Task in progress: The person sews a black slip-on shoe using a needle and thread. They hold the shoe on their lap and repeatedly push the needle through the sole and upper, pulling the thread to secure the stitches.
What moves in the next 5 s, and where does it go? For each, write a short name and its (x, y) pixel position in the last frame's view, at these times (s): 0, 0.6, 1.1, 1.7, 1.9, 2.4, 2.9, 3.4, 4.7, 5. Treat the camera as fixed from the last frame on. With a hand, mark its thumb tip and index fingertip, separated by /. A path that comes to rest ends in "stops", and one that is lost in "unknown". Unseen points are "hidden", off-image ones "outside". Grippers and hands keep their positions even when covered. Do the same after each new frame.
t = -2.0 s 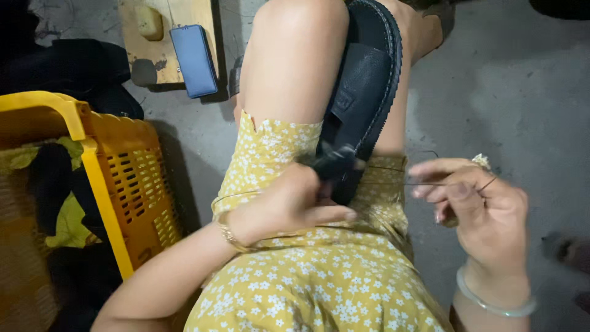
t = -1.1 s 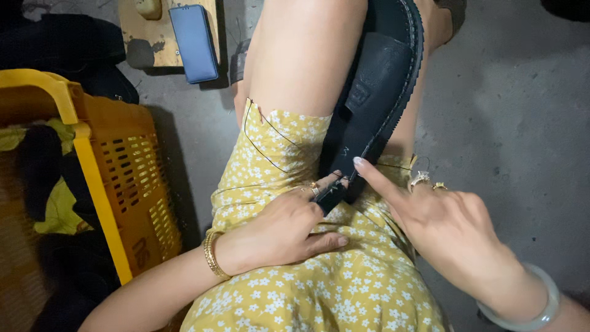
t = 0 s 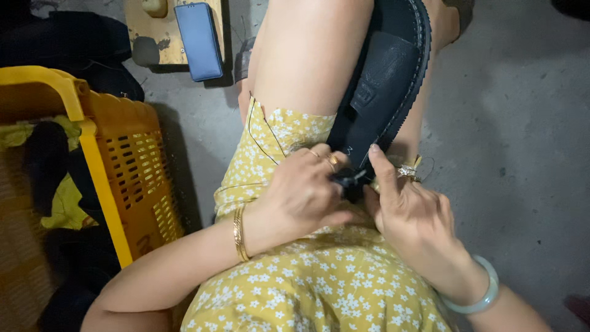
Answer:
sewing awl needle: (376, 186) (377, 184) (405, 196) (440, 210) (415, 196) (409, 196) (419, 199) (507, 195) (437, 201) (382, 185)
black thread: (265, 148) (269, 146) (264, 139) (297, 168) (284, 167) (287, 124) (292, 117) (448, 158) (275, 139) (269, 139)
left hand: (352, 226)/(328, 201) (338, 223)/(344, 215) (344, 200)/(321, 184) (269, 105)/(253, 112) (200, 75)/(191, 84) (324, 175)/(309, 173) (326, 193)/(289, 193) (308, 188)/(285, 180) (109, 59)/(105, 55) (346, 202)/(332, 180)
right hand: (370, 183)/(371, 149) (366, 191)/(373, 156) (408, 203)/(381, 159) (417, 213)/(416, 210) (393, 199)/(401, 178) (382, 187)/(381, 181) (383, 190)/(384, 191) (482, 178)/(482, 157) (417, 214)/(412, 159) (397, 211)/(380, 177)

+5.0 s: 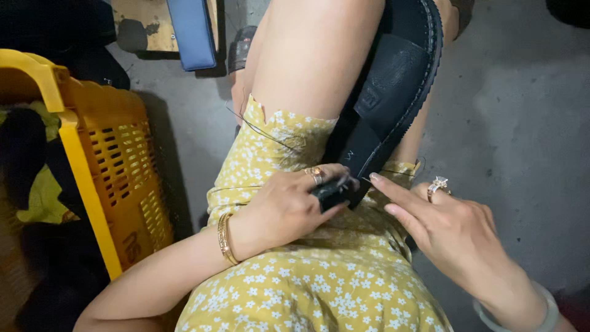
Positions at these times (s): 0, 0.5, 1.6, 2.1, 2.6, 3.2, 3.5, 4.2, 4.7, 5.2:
sewing awl needle: (380, 186) (374, 182) (378, 185) (396, 200) (414, 216) (412, 191) (399, 199) (392, 218) (394, 215) (460, 190)
black thread: (267, 136) (266, 151) (279, 146) (263, 147) (261, 148) (256, 151) (255, 151) (252, 144) (299, 141) (399, 175)
left hand: (345, 204)/(331, 181) (345, 211)/(314, 205) (344, 171)/(347, 162) (345, 172)/(349, 150) (332, 170)/(305, 178) (343, 175)/(315, 175) (343, 176)/(315, 179) (325, 164)/(305, 170) (341, 193)/(323, 188) (341, 181)/(302, 175)
right hand: (395, 213)/(378, 178) (395, 211)/(377, 178) (373, 186)/(379, 154) (422, 225)/(400, 184) (415, 211)/(392, 194) (390, 180)/(384, 193) (392, 178)/(385, 181) (384, 173)/(379, 187) (377, 214)/(359, 199) (431, 171)/(431, 156)

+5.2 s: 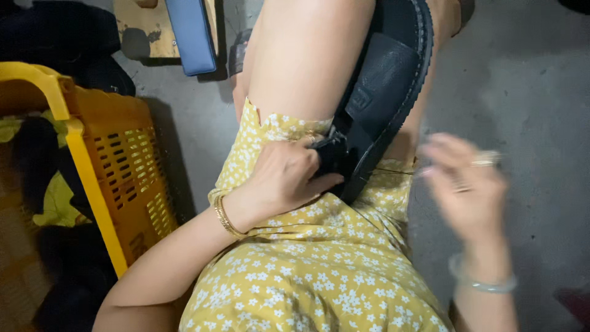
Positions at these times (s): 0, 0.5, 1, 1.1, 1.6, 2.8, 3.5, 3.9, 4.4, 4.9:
sewing awl needle: (459, 184) (412, 186) (384, 195) (378, 191) (424, 176) hidden (374, 182) (373, 182) (377, 179) (471, 224)
black thread: (396, 172) (308, 130) (415, 164) (415, 162) (380, 162) (274, 137) (258, 136) (263, 143) (263, 157) (392, 168)
left hand: (339, 179)/(299, 175) (280, 119)/(265, 124) (317, 183)/(319, 188) (317, 174)/(321, 179) (351, 187)/(310, 185) (339, 229)/(307, 220) (340, 214)/(352, 191) (351, 204)/(324, 192) (342, 178)/(322, 181) (349, 169)/(309, 176)
right hand: (430, 166)/(428, 151) (384, 173)/(384, 182) (392, 154)/(388, 177) (385, 152)/(382, 175) (391, 160)/(398, 181) (391, 193)/(356, 148) (365, 184)/(380, 142) (362, 183)/(376, 142) (363, 182)/(379, 144) (469, 248)/(455, 194)

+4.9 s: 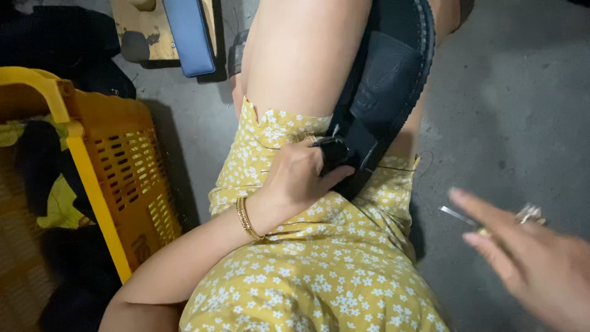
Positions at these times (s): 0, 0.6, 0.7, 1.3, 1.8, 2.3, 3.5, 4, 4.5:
black slip-on shoe: (382, 92) (378, 91) (377, 90) (377, 94) (377, 94) (377, 94) (371, 94) (367, 88) (375, 93)
sewing awl needle: (472, 223) (399, 186) (398, 186) (485, 185) (399, 205) (404, 208) hidden (460, 129) (381, 171)
black thread: (392, 168) (282, 109) (282, 109) (411, 170) (315, 113) (323, 109) (281, 118) (280, 146) (246, 152)
left hand: (349, 169)/(309, 176) (315, 176)/(306, 179) (313, 174)/(306, 175) (310, 222)/(271, 217) (268, 18)/(304, 33) (348, 3)/(364, 47) (370, 190)/(330, 190) (165, 103)/(144, 137) (350, 198)/(315, 161)
right hand: (471, 248)/(456, 194) (375, 174)/(374, 177) (383, 175)/(376, 183) (458, 166)/(457, 152) (368, 203)/(369, 190) (402, 186)/(392, 198) (404, 35)/(405, 1) (445, 128)/(438, 101) (401, 198)/(380, 163)

